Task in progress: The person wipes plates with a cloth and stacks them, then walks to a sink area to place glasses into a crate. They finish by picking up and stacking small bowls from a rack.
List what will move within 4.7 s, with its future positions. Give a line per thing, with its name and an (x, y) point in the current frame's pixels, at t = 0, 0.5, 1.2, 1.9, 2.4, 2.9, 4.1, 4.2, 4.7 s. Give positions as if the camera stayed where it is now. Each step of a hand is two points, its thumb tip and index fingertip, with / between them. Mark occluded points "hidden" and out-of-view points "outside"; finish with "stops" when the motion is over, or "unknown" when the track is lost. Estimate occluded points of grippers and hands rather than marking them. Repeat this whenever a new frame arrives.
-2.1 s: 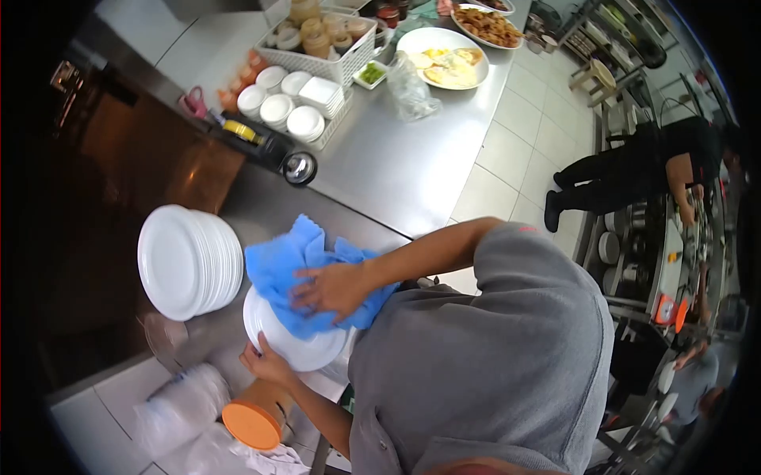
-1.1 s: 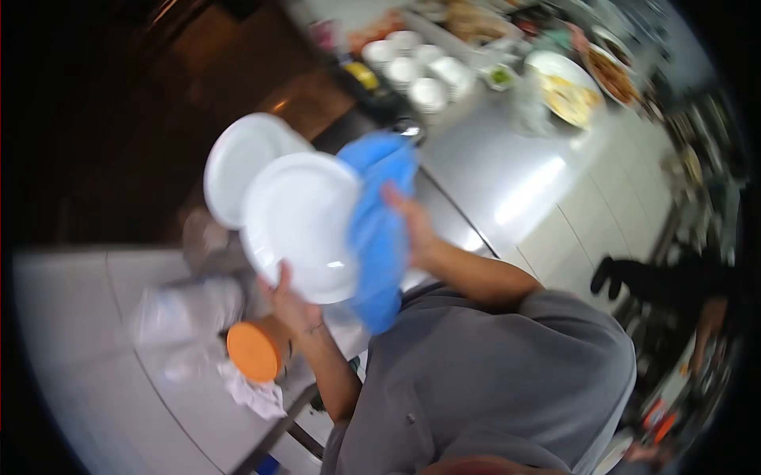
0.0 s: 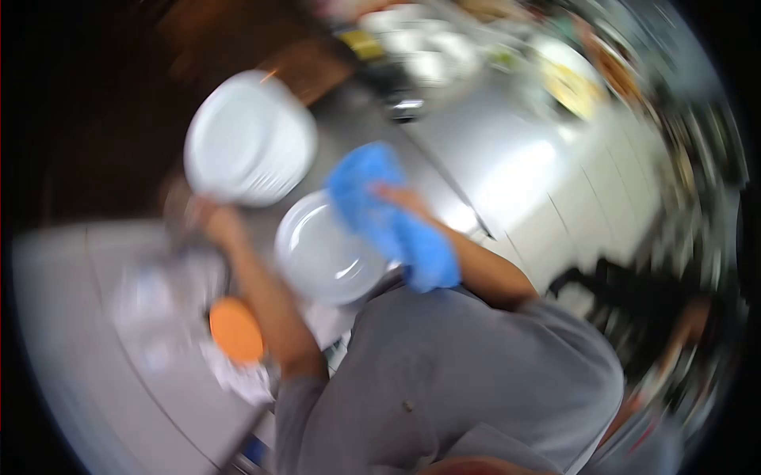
blue cloth: (386, 216) (348, 242) (383, 200) (421, 195) (457, 190) (331, 202) (375, 196) (376, 193) (348, 184)
white plate: (329, 247) (305, 322) (310, 279) (339, 236) (222, 245) (227, 134) (237, 128) stops
white plate: hidden hidden hidden (339, 239) (339, 239) (339, 239) (332, 233) (332, 231) (310, 213)
left hand: (211, 199)/(213, 192) (289, 253)/(277, 255) (301, 234)/(286, 219) (305, 225)/(295, 212) (228, 248)/(223, 238) (216, 163)/(206, 175) (297, 249)/(286, 251) (297, 249)/(288, 257) (286, 220)/(276, 209)
right hand: (381, 186)/(364, 205) (329, 255)/(302, 229) (373, 190)/(343, 179) (368, 133)/(361, 130) (447, 177)/(433, 176) (304, 182)/(309, 147) (383, 235)/(363, 220) (365, 216)/(351, 188) (345, 198)/(300, 183)

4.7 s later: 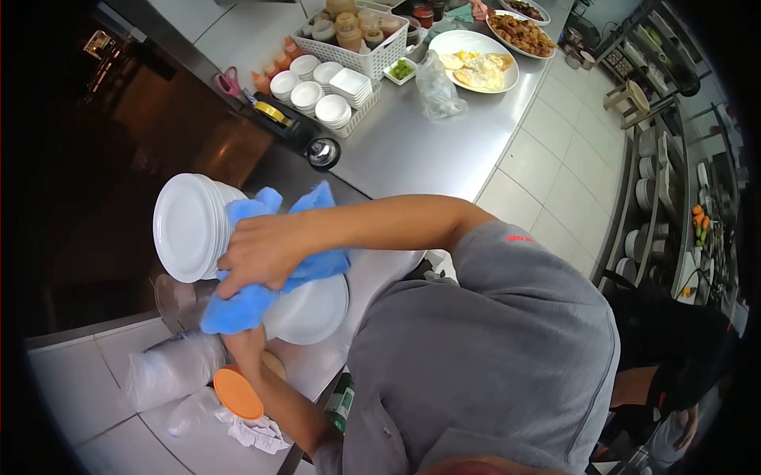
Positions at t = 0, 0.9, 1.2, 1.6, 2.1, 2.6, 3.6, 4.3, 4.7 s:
blue cloth: (271, 259) (321, 270) (314, 227) (303, 265) (284, 296) (265, 249) (321, 271) (310, 256) (323, 290)
white plate: (256, 291) (187, 268) (177, 239) (182, 233) (182, 233) (182, 233) (182, 233) hidden hidden
white plate: (309, 306) (309, 306) (309, 306) (309, 306) (308, 296) (288, 294) (204, 273) (180, 233) (180, 233)
white plate: hidden hidden hidden hidden hidden hidden (217, 343) (217, 343) (244, 323)
left hand: (242, 301)/(232, 293) (182, 303)/(177, 302) (171, 273)/(168, 274) (201, 295)/(199, 294) (262, 308)/(253, 302) (252, 309)/(244, 304) (182, 308)/(180, 311) (203, 294)/(204, 292) (263, 307)/(254, 301)
right hand: (272, 272)/(231, 271) (305, 231)/(289, 238) (298, 203)/(277, 216) (279, 289)/(260, 266) (295, 315)/(273, 303) (261, 261)/(239, 251) (316, 253)/(303, 255) (295, 267)/(289, 255) (346, 315)/(314, 307)

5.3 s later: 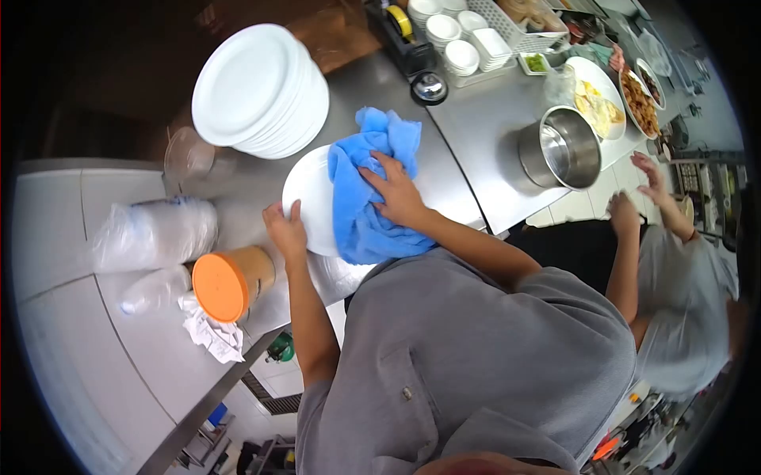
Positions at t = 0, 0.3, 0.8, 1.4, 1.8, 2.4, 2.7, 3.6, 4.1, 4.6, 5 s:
blue cloth: (373, 190) (379, 187) (414, 202) (444, 210) (444, 190) (365, 204) (405, 182) (435, 157) (491, 186) (427, 184) (374, 212)
white plate: (323, 202) (324, 210) (312, 172) (237, 124) (238, 85) (245, 78) (245, 78) (245, 78) (245, 78) hidden hidden
white plate: hidden hidden hidden (334, 189) (334, 189) (334, 199) (336, 195) (419, 139) (407, 150) (232, 96) (240, 83)
left hand: (292, 204)/(282, 202) (299, 198)/(290, 191) (286, 189)/(272, 184) (196, 184)/(186, 183) (206, 124)/(197, 123) (296, 199)/(294, 200) (296, 199)/(292, 200) (287, 145)/(280, 141) (313, 167)/(307, 155) (197, 139)/(193, 139) (205, 115)/(200, 112)
right hand: (377, 206)/(362, 177) (376, 175)/(368, 135) (405, 178)/(401, 167) (428, 196)/(426, 188) (410, 172)/(417, 163) (341, 216)/(324, 201) (375, 190)/(347, 171) (430, 126)/(439, 94) (437, 169)/(412, 154) (397, 170)/(385, 141) (345, 141)/(333, 125)

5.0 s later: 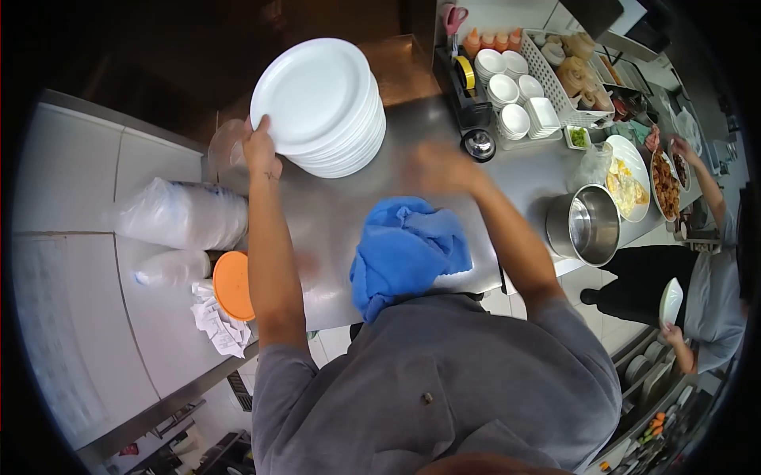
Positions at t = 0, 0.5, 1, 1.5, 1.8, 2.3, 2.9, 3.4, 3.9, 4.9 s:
blue cloth: (407, 252) (407, 252) (407, 252) (369, 327) (319, 395) (278, 413) (274, 412) (220, 419) (191, 444) (179, 469)
left hand: (266, 115)/(261, 109) (253, 118)/(261, 108) (273, 174)/(271, 164) (361, 356)/(328, 317) (311, 416)/(290, 404) (258, 432)/(257, 418) (287, 443)/(291, 440) (234, 437)/(230, 431) (201, 442)/(195, 445) outside
right hand: (400, 183)/(391, 163) (335, 67)/(337, 61) (392, 156)/(394, 125) (358, 347)/(343, 322) (334, 367)/(326, 353) (267, 419)/(251, 405) (266, 421)/(258, 408) (218, 423)/(213, 414) (180, 456)/(182, 454) (171, 459)/(177, 461)

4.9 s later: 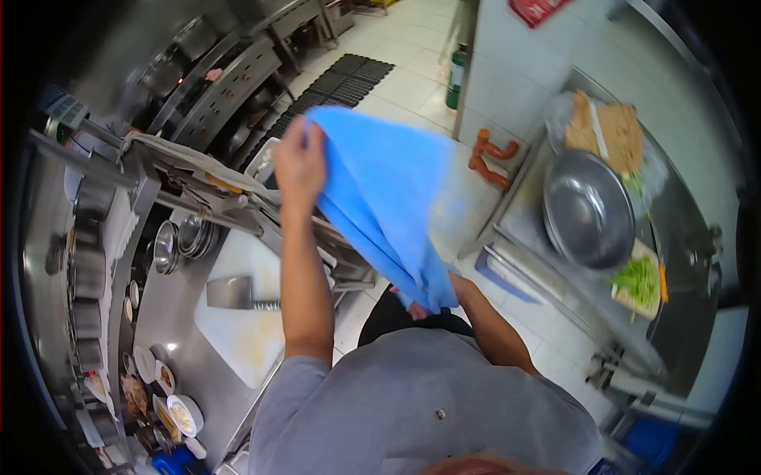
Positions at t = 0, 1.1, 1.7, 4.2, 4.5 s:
blue cloth: (383, 196) outside outside stops
left hand: (320, 133)/(320, 129) outside outside unknown
right hand: (425, 287)/(404, 289) outside (423, 1)/(428, 2) unknown

